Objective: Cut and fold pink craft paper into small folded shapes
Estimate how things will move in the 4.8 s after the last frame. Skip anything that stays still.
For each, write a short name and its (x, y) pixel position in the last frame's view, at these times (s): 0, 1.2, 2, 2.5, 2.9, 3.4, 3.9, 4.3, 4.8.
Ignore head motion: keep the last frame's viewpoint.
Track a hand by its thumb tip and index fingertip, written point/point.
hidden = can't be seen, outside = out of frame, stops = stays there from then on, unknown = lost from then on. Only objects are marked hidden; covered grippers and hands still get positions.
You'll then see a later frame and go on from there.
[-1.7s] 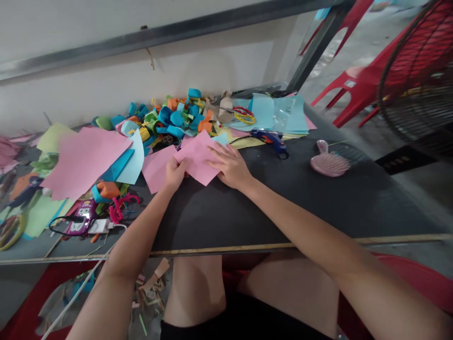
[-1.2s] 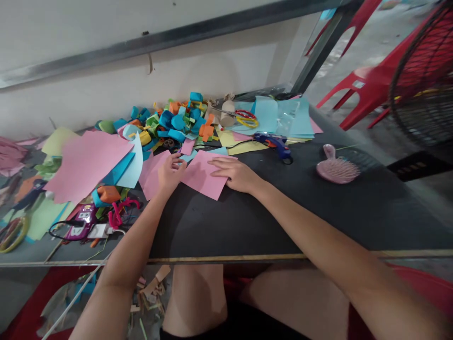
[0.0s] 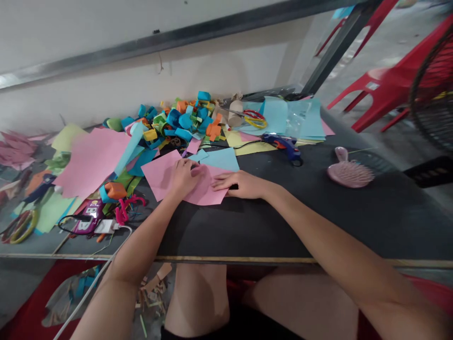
pink square craft paper: (205, 185) (213, 181) (213, 182) (214, 181) stops
left hand: (199, 170)/(198, 167) (213, 170)/(213, 170) (213, 169)/(211, 170) (214, 170)/(212, 171) (213, 170)/(213, 170) (214, 169)/(213, 169) (215, 170)/(213, 169) (215, 170)/(213, 170) (218, 173)/(214, 176)
right hand: (223, 193)/(211, 191) (218, 171)/(220, 174) (219, 172)/(222, 175) (220, 169)/(221, 166) (216, 167)/(215, 170) stops

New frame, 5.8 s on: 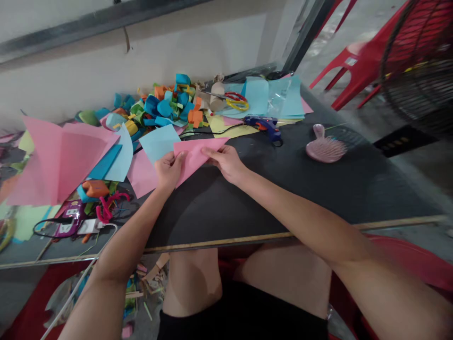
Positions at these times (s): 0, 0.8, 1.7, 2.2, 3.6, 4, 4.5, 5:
right hand: (202, 150)/(203, 150) (201, 152)/(204, 150) (201, 149)/(205, 151) (202, 149)/(205, 151) (217, 134)/(214, 139) (221, 133)/(217, 141) (221, 133)/(217, 142) (207, 142)/(213, 156)

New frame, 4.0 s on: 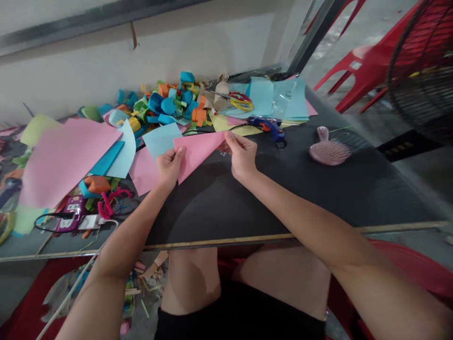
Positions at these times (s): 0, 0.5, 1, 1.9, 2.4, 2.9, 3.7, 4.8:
pink square craft paper: (193, 151) (194, 151) (195, 152) (198, 154) (211, 157) (202, 174) (181, 159) (186, 162)
left hand: (184, 147)/(180, 161) (186, 146)/(181, 162) (187, 147)/(182, 162) (190, 149)/(185, 164) (200, 163)/(194, 169) (202, 161)/(183, 173) (178, 146)/(170, 161) (186, 152)/(174, 165)
right hand: (225, 132)/(221, 140) (225, 132)/(221, 141) (211, 140)/(216, 155) (204, 150)/(213, 159) (211, 144)/(215, 150) (199, 162)/(205, 168) (211, 181)/(213, 179) (215, 198)/(227, 199)

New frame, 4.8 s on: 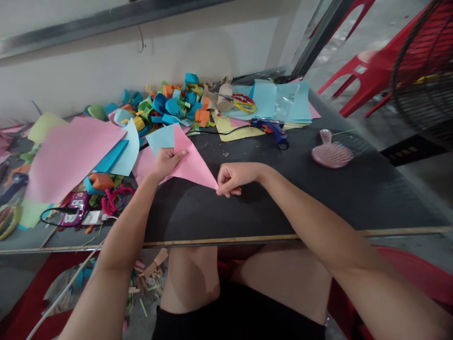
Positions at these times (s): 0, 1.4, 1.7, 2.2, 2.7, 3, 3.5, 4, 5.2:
pink square craft paper: (189, 161) (215, 124) (216, 129) (218, 132) (214, 126) (205, 140) (213, 164) (220, 157) (216, 125)
left hand: (190, 151)/(177, 164) (211, 161)/(207, 176) (211, 162)/(206, 177) (210, 165)/(205, 179) (192, 149)/(191, 157) (178, 143)/(176, 143) (192, 152)/(192, 150) (200, 162)/(198, 164) (200, 158)/(201, 162)
right hand: (217, 197)/(229, 198) (204, 149)/(214, 166) (228, 125)/(238, 146) (250, 113)/(254, 134) (243, 122)/(245, 129) (230, 135)/(231, 136) (228, 139)/(231, 140) (235, 128)/(233, 129) (226, 135)/(225, 140)

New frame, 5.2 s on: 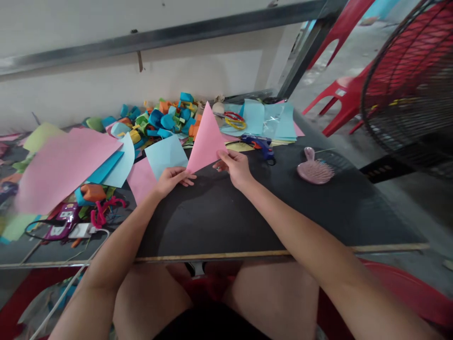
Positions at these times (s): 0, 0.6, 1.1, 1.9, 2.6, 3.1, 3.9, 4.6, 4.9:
pink square craft paper: (208, 143) (205, 149) (205, 147) (209, 144) (207, 145) (207, 144) (190, 142) (189, 151) (195, 157)
left hand: (192, 173)/(194, 176) (194, 177)/(193, 178) (192, 176)/(189, 176) (189, 167)/(189, 177) (191, 179)/(189, 182) (191, 181)/(190, 185) (193, 167)/(190, 179) stops
right hand: (217, 153)/(217, 157) (214, 153)/(215, 157) (214, 152)/(215, 157) (217, 150)/(220, 156) (216, 151)/(216, 157) (216, 151)/(217, 158) (189, 180)/(192, 184) (190, 184)/(191, 186) (203, 163)/(206, 171)

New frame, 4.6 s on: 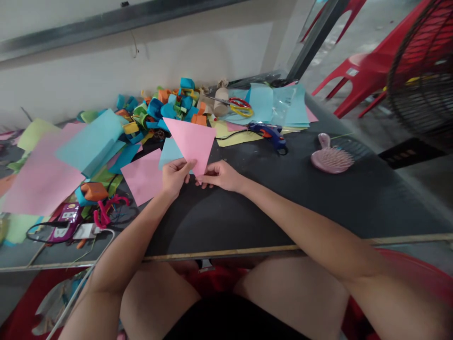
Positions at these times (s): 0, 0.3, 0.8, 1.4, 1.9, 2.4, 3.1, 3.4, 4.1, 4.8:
pink square craft paper: (193, 142) (200, 148) (195, 154) (196, 157) (196, 164) (197, 172) (197, 170) (198, 171) stops
left hand: (197, 160)/(194, 168) (199, 162)/(195, 171) (190, 156)/(185, 168) (185, 155)/(184, 163) (184, 155)/(182, 159) (173, 150)/(172, 156) (161, 144)/(164, 149) (163, 145)/(165, 151) (164, 145)/(165, 150) (171, 153)/(172, 161)
right hand: (196, 178)/(196, 180) (209, 155)/(212, 163) (211, 154)/(212, 161) (215, 151)/(210, 151) (197, 180)/(199, 174) (198, 187)/(197, 176) (199, 184)/(200, 180) (200, 186)/(197, 178) (200, 186)/(198, 180) (200, 185)/(196, 174)

